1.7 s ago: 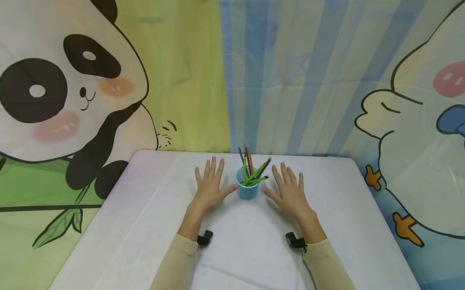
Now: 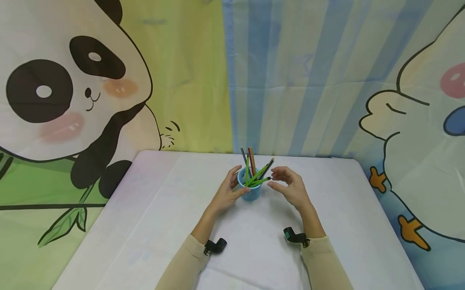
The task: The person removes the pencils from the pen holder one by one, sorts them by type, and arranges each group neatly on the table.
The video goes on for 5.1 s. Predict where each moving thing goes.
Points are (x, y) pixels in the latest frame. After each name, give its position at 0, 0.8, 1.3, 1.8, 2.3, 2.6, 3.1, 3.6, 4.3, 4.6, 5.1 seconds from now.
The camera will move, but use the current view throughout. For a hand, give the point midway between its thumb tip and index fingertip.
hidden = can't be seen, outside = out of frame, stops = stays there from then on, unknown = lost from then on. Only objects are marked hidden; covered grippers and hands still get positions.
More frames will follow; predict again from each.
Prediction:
green pencil: (259, 182) (259, 182) (260, 180) (269, 175) (293, 165) (302, 167) (301, 175) (297, 176) (286, 184) (283, 190) (280, 193)
right hand: (269, 178) (265, 182) (266, 179) (280, 171) (308, 158) (315, 157) (311, 159) (298, 160) (284, 172) (280, 176) (276, 183)

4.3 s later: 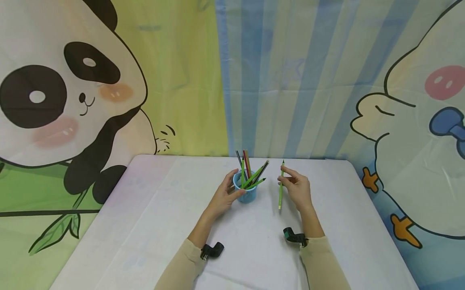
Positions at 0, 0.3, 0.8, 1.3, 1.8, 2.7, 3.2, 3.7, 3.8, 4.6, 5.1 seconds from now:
green pencil: (281, 185) (278, 191) (275, 195) (271, 197) stops
right hand: (279, 173) (275, 178) (271, 185) (266, 186) (265, 188) (265, 188) (265, 182) (267, 179) (266, 182) (256, 184) (260, 178)

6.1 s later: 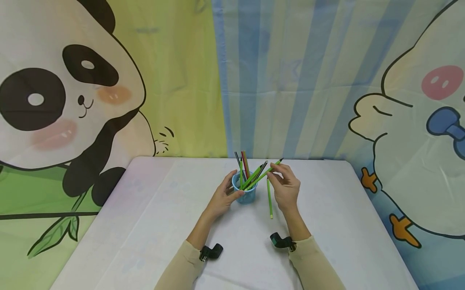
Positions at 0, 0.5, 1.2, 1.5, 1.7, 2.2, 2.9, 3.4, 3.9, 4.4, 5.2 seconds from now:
green pencil: (264, 174) (267, 174) (275, 175) (276, 178) (278, 179) (278, 187) (276, 195) (276, 197) stops
right hand: (268, 170) (271, 167) (275, 167) (276, 169) (277, 169) (275, 174) (272, 184) (271, 186) stops

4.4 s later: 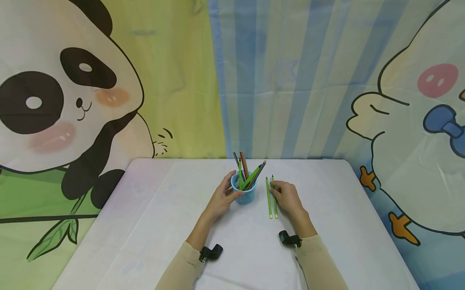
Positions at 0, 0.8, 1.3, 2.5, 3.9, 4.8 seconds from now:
right hand: (268, 187) (268, 187) (271, 181) (259, 166) (252, 168) (261, 159)

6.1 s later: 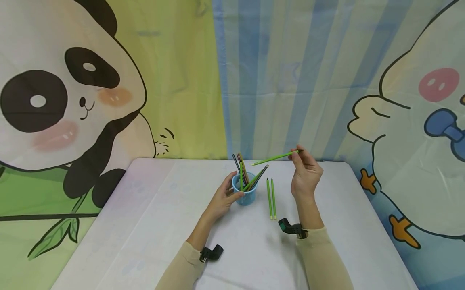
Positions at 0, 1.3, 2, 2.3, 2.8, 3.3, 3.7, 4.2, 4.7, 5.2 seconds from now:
green pencil: (278, 157) (288, 172) (284, 190) (283, 195) (282, 197) (281, 199) stops
right hand: (294, 149) (298, 157) (281, 170) (278, 176) (277, 181) (275, 184) stops

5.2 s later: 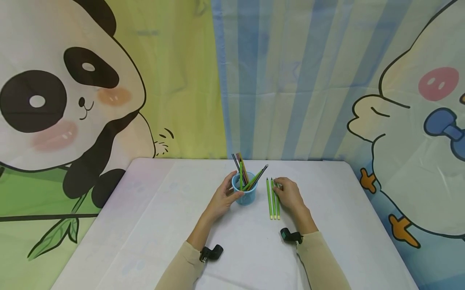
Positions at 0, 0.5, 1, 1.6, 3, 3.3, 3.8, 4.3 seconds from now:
right hand: (273, 184) (273, 184) (273, 173) (273, 161) (241, 172) (239, 173) (235, 172) (235, 172)

